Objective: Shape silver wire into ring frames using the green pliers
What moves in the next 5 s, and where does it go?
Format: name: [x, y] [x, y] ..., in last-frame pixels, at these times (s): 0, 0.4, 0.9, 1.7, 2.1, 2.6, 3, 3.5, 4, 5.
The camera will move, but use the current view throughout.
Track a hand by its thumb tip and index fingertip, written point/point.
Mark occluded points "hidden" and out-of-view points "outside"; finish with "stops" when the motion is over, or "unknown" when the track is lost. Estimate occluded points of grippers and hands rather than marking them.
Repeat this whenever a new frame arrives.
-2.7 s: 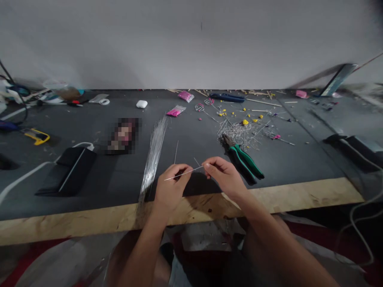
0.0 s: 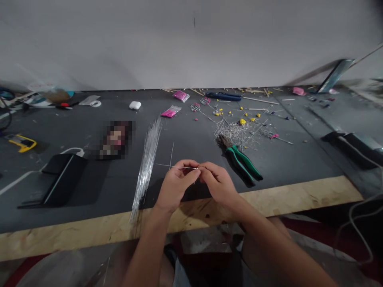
thin silver wire with twisted end: [178, 167] [179, 172] [176, 190] [178, 166] [176, 175] [181, 166] [180, 197] [180, 160] [180, 162] [179, 164]
left hand: [198, 171]/[198, 166] [197, 178]/[200, 178] [193, 187]/[191, 188] [193, 172]/[197, 171] [193, 171]/[195, 180] [196, 174]/[200, 172] [200, 198]/[200, 196] [191, 168]/[194, 167] [194, 169]/[196, 167] [199, 167]/[197, 163]
right hand: [201, 170]/[198, 180] [200, 175]/[205, 187] [196, 189]/[203, 200] [195, 174]/[199, 186] [195, 175]/[198, 187] [201, 171]/[205, 184] [199, 199]/[208, 209] [197, 169]/[194, 179] [194, 171]/[197, 184] [198, 168]/[194, 177]

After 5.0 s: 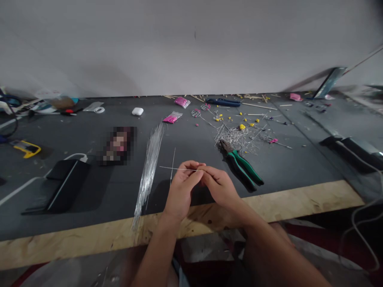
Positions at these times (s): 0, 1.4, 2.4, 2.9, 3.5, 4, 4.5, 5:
thin silver wire with twisted end: [182, 169] [189, 163] [185, 169] [185, 166] [183, 168] [182, 170] [183, 168] [185, 177]
left hand: [201, 172]/[199, 168] [199, 173]/[198, 174] [200, 177]/[202, 179] [198, 174]/[199, 173] [198, 173]/[199, 173] [199, 175]/[200, 174] [199, 177]/[200, 175] [196, 185]/[202, 187]
right hand: [201, 173]/[196, 182] [205, 177]/[208, 189] [200, 181]/[209, 190] [201, 177]/[208, 187] [199, 175]/[203, 188] [201, 175]/[205, 189] [201, 174]/[204, 188] [202, 190]/[214, 195]

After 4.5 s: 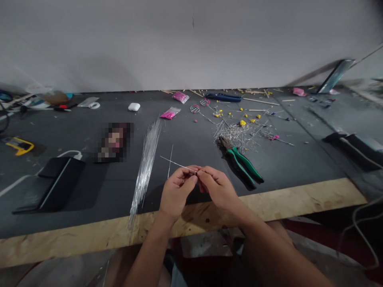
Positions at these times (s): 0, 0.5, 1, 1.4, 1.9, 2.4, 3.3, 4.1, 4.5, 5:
thin silver wire with twisted end: [180, 166] [181, 176] [176, 169] [180, 171] [177, 167] [182, 164] [182, 174] [182, 162] [184, 164] [181, 162]
left hand: [196, 176]/[197, 173] [192, 184]/[199, 186] [190, 174]/[192, 175] [194, 179]/[197, 181] [192, 168]/[193, 170] [196, 168]/[198, 167] [197, 182]/[196, 190] [192, 173]/[193, 168] [191, 171]/[194, 170] [191, 169]/[194, 172]
right hand: [199, 173]/[201, 187] [199, 189]/[211, 195] [195, 177]/[199, 190] [195, 180]/[203, 192] [195, 174]/[199, 187] [200, 168]/[201, 180] [198, 189]/[211, 199] [194, 174]/[195, 186] [193, 174]/[198, 188] [194, 175]/[197, 188]

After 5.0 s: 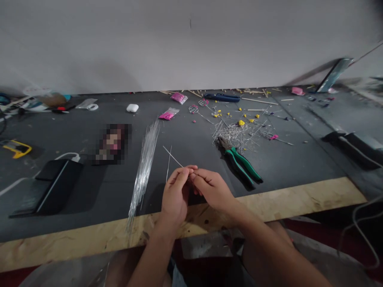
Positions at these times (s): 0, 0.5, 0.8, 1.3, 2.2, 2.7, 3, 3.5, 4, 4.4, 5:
thin silver wire with twisted end: [180, 163] [177, 168] [174, 169] [179, 166] [179, 168] [180, 171] [183, 168] [179, 169] [183, 164] [183, 164] [181, 167]
left hand: [189, 171]/[192, 173] [189, 172]/[191, 175] [189, 174]/[191, 178] [190, 173]/[193, 178] [192, 179]/[195, 179] [194, 183]/[196, 185] [195, 182]/[198, 182] [195, 168]/[197, 165] [199, 161]/[200, 160] [198, 161]/[198, 160] [194, 166]/[193, 164]
right hand: [192, 176]/[196, 190] [194, 176]/[194, 189] [193, 176]/[195, 189] [194, 177]/[198, 188] [196, 178]/[202, 188] [197, 185]/[206, 194] [198, 182]/[203, 194] [200, 168]/[197, 169] [204, 162]/[204, 159] [204, 163]/[204, 158] [202, 167]/[203, 161]

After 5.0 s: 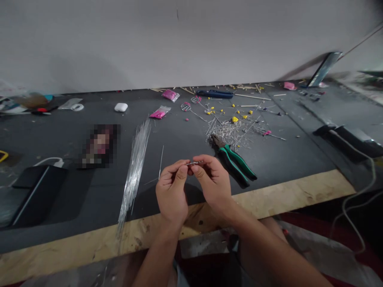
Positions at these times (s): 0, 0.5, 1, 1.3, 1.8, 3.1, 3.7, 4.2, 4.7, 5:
thin silver wire with twisted end: [171, 169] [171, 171] [169, 169] [168, 167] [169, 171] [172, 171] [172, 170] [172, 172] [154, 176] [152, 175]
left hand: [184, 168]/[184, 165] [187, 169]/[186, 168] [183, 166]/[184, 167] [183, 166]/[183, 167] [180, 167]/[180, 165] [185, 166]/[187, 165] [187, 165]/[189, 163] [184, 169]/[184, 170] [170, 175]/[166, 175] [166, 172]/[164, 173]
right hand: [193, 168]/[194, 161] [191, 171]/[196, 165] [193, 168]/[193, 166] [194, 167]/[193, 169] [191, 171]/[190, 163] [192, 166]/[191, 166] [195, 164]/[193, 165] [241, 156]/[241, 150] [229, 169]/[231, 158] [236, 173]/[232, 168]

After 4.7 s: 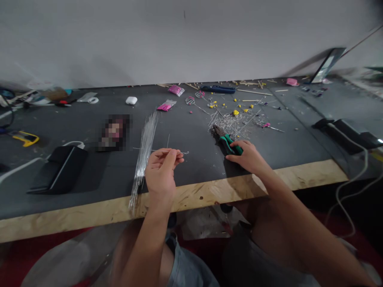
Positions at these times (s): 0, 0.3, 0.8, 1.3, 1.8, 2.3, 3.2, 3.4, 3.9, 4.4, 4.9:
thin silver wire with twisted end: [162, 151] [159, 151] [157, 152] [159, 156] [161, 154] [162, 156] [166, 156] [167, 156] [161, 153] [167, 154] [188, 166]
green-handled pliers: [229, 144] [233, 148] [211, 172] [205, 174] [202, 173] [201, 173] [202, 171] [203, 171] [206, 167] [223, 148] [220, 154]
left hand: [175, 151]/[171, 151] [171, 149]/[169, 151] [168, 147]/[165, 150] [172, 148]/[169, 151] [170, 147]/[168, 149] [172, 148]/[169, 150] [172, 150]/[173, 152] [172, 150]/[175, 153] [169, 145]/[169, 147] [177, 152]/[175, 149] [200, 164]/[201, 162]
right hand: [227, 155]/[229, 147] [232, 155]/[229, 153] [218, 188]/[205, 175] [211, 194]/[197, 175] [211, 193]/[201, 184] [208, 193]/[201, 187] [211, 192]/[202, 185] [212, 191]/[203, 184] [211, 188]/[211, 187] [222, 162]/[219, 159] [224, 150]/[217, 153]

